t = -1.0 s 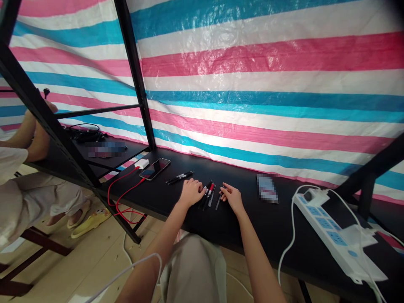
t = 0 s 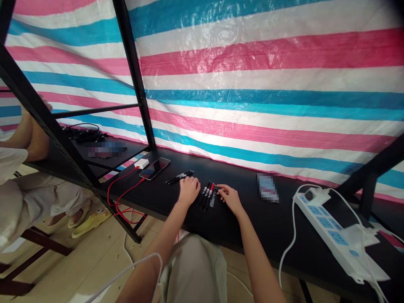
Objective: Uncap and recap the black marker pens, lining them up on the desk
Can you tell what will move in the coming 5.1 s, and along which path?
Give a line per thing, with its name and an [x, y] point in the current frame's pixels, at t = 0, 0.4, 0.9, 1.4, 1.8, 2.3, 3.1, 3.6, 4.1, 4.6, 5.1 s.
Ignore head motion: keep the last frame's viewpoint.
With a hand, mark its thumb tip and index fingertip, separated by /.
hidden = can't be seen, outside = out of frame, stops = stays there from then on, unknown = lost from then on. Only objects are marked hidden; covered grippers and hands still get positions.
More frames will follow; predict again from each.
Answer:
black pen: [183, 177] [183, 177] [190, 176] [212, 183] [213, 184] [209, 182] [202, 189] [202, 193] stops
black pen: [177, 177] [177, 177] [177, 177] [177, 177] [177, 177] [177, 177] [177, 177] [177, 177] [185, 175] [214, 183] [208, 180]
thin pen refill: hidden hidden hidden hidden hidden [229, 181] [224, 198] [216, 195] [220, 196] stops
left hand: [200, 183]/[198, 185] [183, 179]/[182, 176] [188, 179]/[189, 178] [208, 185]/[212, 182] [211, 187]/[212, 185] [207, 183]/[207, 182] [203, 188]/[199, 190] [198, 183]/[197, 184] [185, 179]/[186, 170] [209, 185]/[213, 183] [204, 182]/[205, 181]
right hand: [219, 191]/[217, 186] [220, 190]/[217, 187] [220, 190]/[216, 187] [221, 186]/[217, 181] [226, 182]/[218, 179] [244, 180]/[238, 179] [227, 184]/[224, 183] [222, 189]/[218, 185] [223, 188]/[221, 182] [227, 182]/[221, 180] [254, 182]/[247, 182]

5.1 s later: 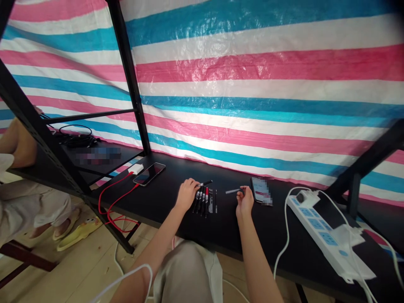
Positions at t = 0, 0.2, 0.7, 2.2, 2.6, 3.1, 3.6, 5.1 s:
black pen: [202, 185] [198, 183] [192, 186] [194, 198] [193, 198] [194, 198] [194, 198] [193, 183]
thin pen refill: [235, 190] [230, 198] [217, 204] [214, 202] [213, 201] [213, 201] [224, 198] [223, 195]
left hand: [199, 187]/[200, 186] [196, 185]/[196, 185] [194, 187]/[190, 191] [195, 192]/[192, 197] [193, 188]/[192, 195] [191, 187]/[190, 194] [194, 190]/[191, 186] [195, 184]/[194, 186]
right hand: [248, 186]/[241, 186] [238, 185]/[234, 187] [217, 193]/[215, 190] [216, 196]/[214, 193] [218, 194]/[215, 192] [222, 192]/[219, 191] [224, 188]/[223, 197] [224, 196]/[226, 198]

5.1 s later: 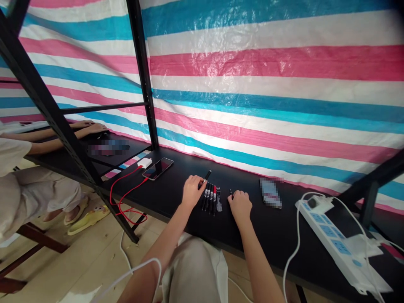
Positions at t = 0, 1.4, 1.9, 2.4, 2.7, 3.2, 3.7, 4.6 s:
black pen: [205, 197] [205, 197] [205, 197] [205, 197] [205, 197] [205, 197] [205, 197] [216, 188]
black pen: [203, 181] [219, 188] [219, 188] [222, 190] [210, 179] [198, 183] [193, 189] [193, 189]
thin pen refill: hidden hidden hidden hidden hidden [222, 202] [232, 192] [234, 186]
thin pen refill: [232, 194] [237, 187] [238, 187] [237, 187] hidden hidden hidden hidden
left hand: [205, 182]/[204, 184] [214, 189]/[214, 189] [214, 189]/[213, 189] [216, 191]/[215, 191] [206, 181]/[205, 181] [195, 181]/[193, 177] [206, 189]/[200, 192] [210, 189]/[209, 188]
right hand: [233, 195]/[234, 197] [240, 183]/[233, 186] [245, 183]/[237, 185] [236, 185]/[229, 186] [226, 191]/[223, 192] [224, 196]/[223, 199] [236, 195]/[237, 195] [235, 186]/[231, 186]

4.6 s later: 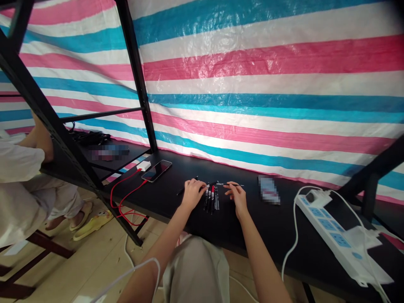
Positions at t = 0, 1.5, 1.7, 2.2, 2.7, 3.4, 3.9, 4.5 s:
black pen: [207, 198] [207, 198] [207, 198] [207, 198] [207, 198] [204, 191] [205, 185] [211, 187]
black pen: [208, 185] [198, 179] [195, 180] [195, 183] [191, 186] [187, 189] stops
thin pen refill: hidden hidden hidden hidden [218, 200] [232, 202] [233, 191] [239, 184]
left hand: [207, 188]/[206, 187] [196, 180]/[195, 180] [194, 182]/[193, 182] [193, 184]/[192, 184] [204, 187]/[201, 186] [204, 193]/[201, 195] [205, 185]/[204, 186] [209, 188]/[209, 188]
right hand: [231, 184]/[228, 184] [222, 189]/[218, 185] [222, 189]/[217, 187] [222, 189]/[217, 188] [220, 195]/[218, 195] [237, 194]/[239, 193] [239, 195]/[240, 194] [238, 184]/[234, 184]

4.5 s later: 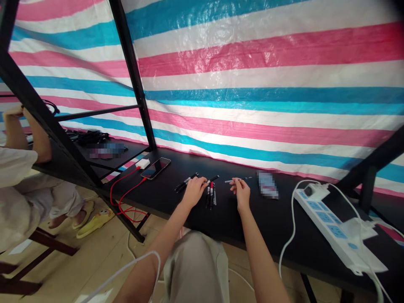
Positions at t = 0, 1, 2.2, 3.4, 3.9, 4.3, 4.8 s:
black pen: [209, 182] [211, 184] [192, 183] [187, 185] stops
black pen: [208, 196] [208, 196] [208, 196] [208, 196] [208, 196] [205, 190] [204, 180]
thin pen refill: [237, 179] [227, 178] hidden hidden hidden hidden hidden
left hand: [208, 184]/[207, 184] [209, 185]/[209, 185] [191, 184]/[193, 185] [209, 187]/[205, 189] [209, 189]/[204, 193] [206, 192]/[203, 194] [205, 182]/[203, 185]
right hand: [237, 179]/[233, 179] [226, 181]/[224, 180] unknown

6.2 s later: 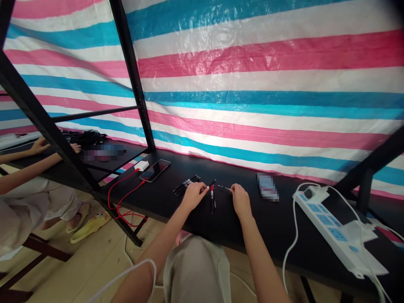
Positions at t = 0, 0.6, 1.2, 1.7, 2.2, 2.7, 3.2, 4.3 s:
black pen: [208, 187] [210, 187] [212, 188] [212, 189] [216, 184] [209, 184] [203, 186] [193, 187]
red pen: [212, 199] [212, 199] [212, 199] [212, 199] [212, 199] [212, 199] [212, 199] [211, 191]
thin pen refill: [225, 188] [231, 179] [235, 184] [235, 185] [228, 176] hidden hidden hidden
thin pen refill: [215, 201] [215, 201] [215, 201] [215, 201] [215, 201] [218, 203] [222, 192] [232, 185]
right hand: [232, 189]/[231, 190] [232, 184]/[228, 185] [233, 183]/[228, 183] [233, 183]/[229, 184] [222, 190]/[222, 186] [218, 197]/[215, 198] [225, 194]/[222, 192] [233, 184]/[230, 187]

